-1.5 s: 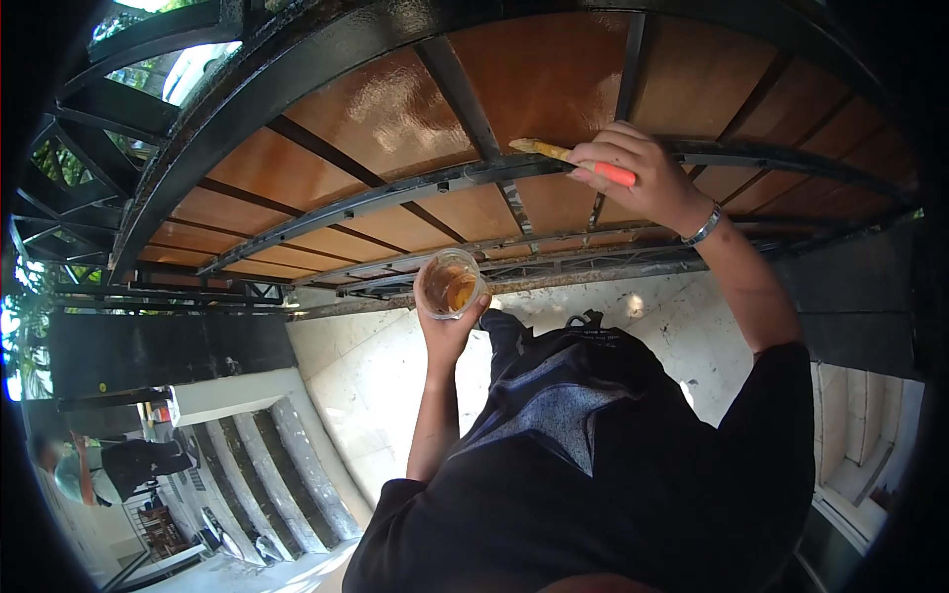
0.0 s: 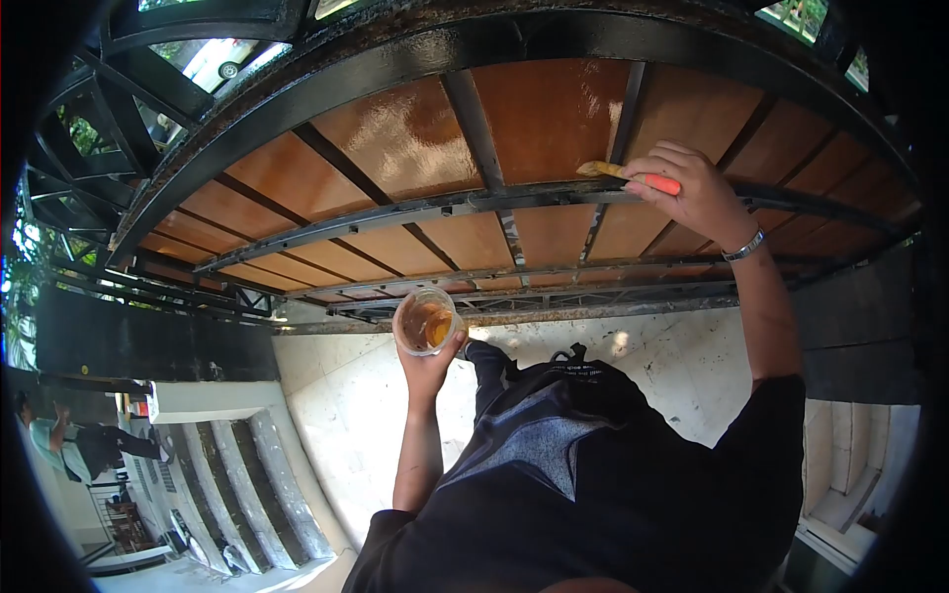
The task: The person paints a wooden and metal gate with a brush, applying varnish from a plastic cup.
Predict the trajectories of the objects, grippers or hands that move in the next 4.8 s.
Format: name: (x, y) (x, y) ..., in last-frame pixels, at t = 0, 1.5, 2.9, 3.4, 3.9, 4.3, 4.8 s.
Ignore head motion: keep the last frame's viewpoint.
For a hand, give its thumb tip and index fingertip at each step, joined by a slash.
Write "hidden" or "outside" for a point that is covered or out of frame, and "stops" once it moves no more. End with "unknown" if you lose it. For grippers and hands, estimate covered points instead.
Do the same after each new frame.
paintbrush with orange-tipped handle: (629, 175) (626, 186) (735, 124) (657, 242) (691, 159) (685, 149) (546, 220)
clear plastic cup of varnish: hidden (437, 339) (412, 529) (399, 490) (403, 394) (441, 326) (364, 314)
right hand: (631, 191)/(632, 173) (628, 199)/(630, 181) (735, 110)/(714, 105) (648, 249)/(654, 234) (701, 179)/(700, 159) (697, 170)/(684, 154) (557, 223)/(566, 215)

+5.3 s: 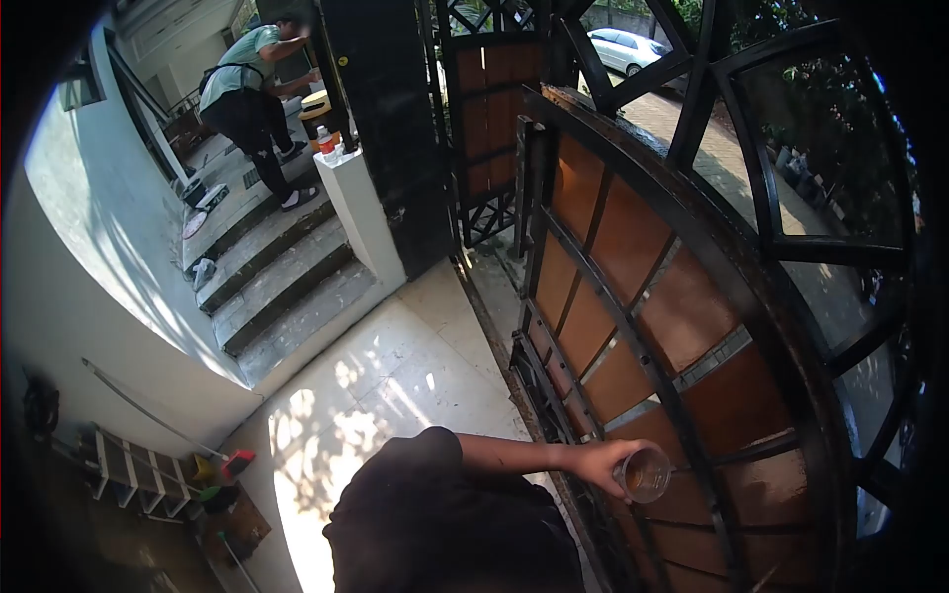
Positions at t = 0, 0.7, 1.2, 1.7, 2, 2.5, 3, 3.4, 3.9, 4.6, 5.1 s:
paintbrush with orange-tipped handle: (738, 585) (739, 565) (763, 531) (758, 532) (729, 533) outside outside outside outside outside outside
clear plastic cup of varnish: (641, 500) (635, 477) (641, 458) (626, 464) (604, 485) outside outside outside outside outside outside

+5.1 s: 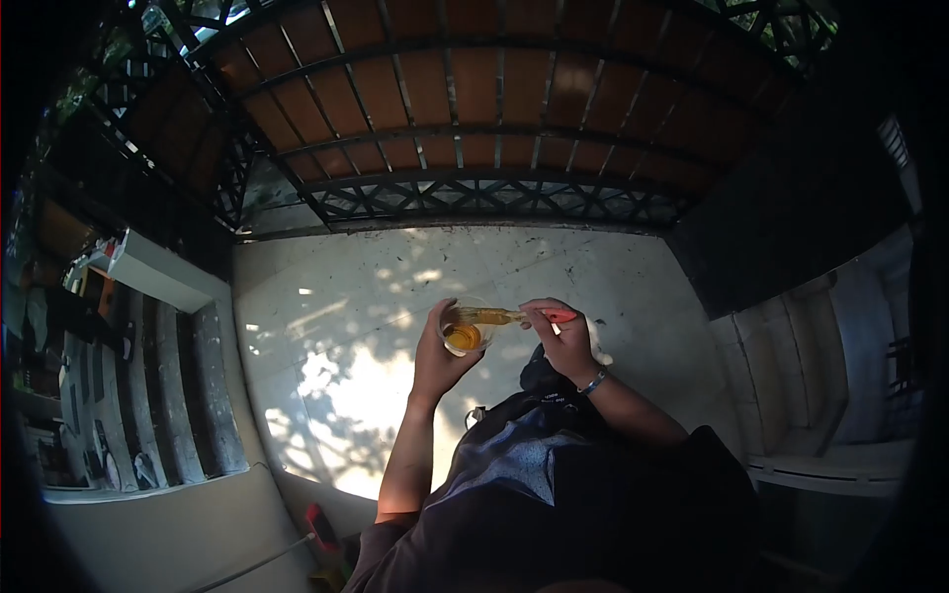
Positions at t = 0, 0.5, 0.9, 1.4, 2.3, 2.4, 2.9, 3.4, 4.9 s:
paintbrush with orange-tipped handle: (517, 316) (606, 188) (597, 112) outside (516, 3) (515, 19) outside outside (551, 21)
clear plastic cup of varnish: (466, 329) (573, 187) (559, 114) (489, 69) (470, 71) stops
left hand: (485, 346)/(455, 299) (594, 201)/(562, 164) (579, 126)/(549, 103) (509, 73)/(482, 61) (486, 73)/(463, 66) stops
right hand: (522, 323)/(521, 312) (623, 188)/(610, 192) (618, 116)/(605, 115) (532, 2)/outside (520, 14)/(517, 3) (518, 27)/(515, 17) (534, 10)/outside (546, 1)/outside (554, 29)/(553, 19)

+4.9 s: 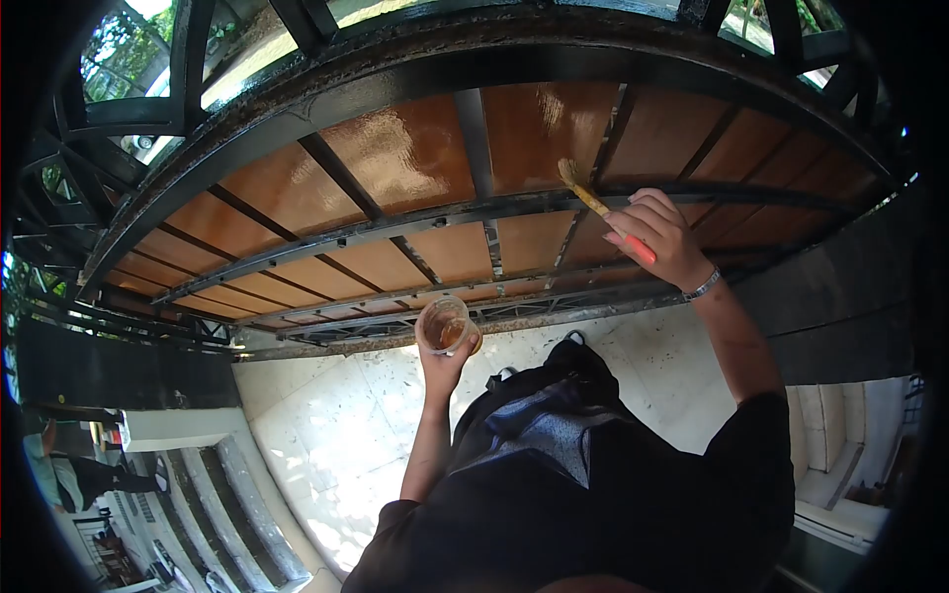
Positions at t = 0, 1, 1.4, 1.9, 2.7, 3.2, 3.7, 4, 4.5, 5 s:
paintbrush with orange-tipped handle: (605, 212) (640, 173) (547, 219) (666, 174) (610, 208) (651, 169) (620, 165) (566, 222) (548, 188) (549, 197)
clear plastic cup of varnish: (446, 326) (455, 328) (455, 335) (451, 347) (448, 356) (454, 339) stops
left hand: (476, 335)/(435, 304) (484, 338)/(443, 305) (485, 344)/(442, 311) (480, 356)/(438, 324) (477, 364)/(433, 334) (483, 350)/(441, 318) (489, 350)/(447, 315) unknown
right hand: (609, 235)/(611, 215) (628, 203)/(636, 178) (551, 243)/(546, 220) (642, 179)/(660, 167) (614, 226)/(615, 209) (634, 195)/(646, 176) (610, 191)/(618, 168) (569, 243)/(570, 226) (549, 220)/(551, 199) (546, 225)/(549, 205)

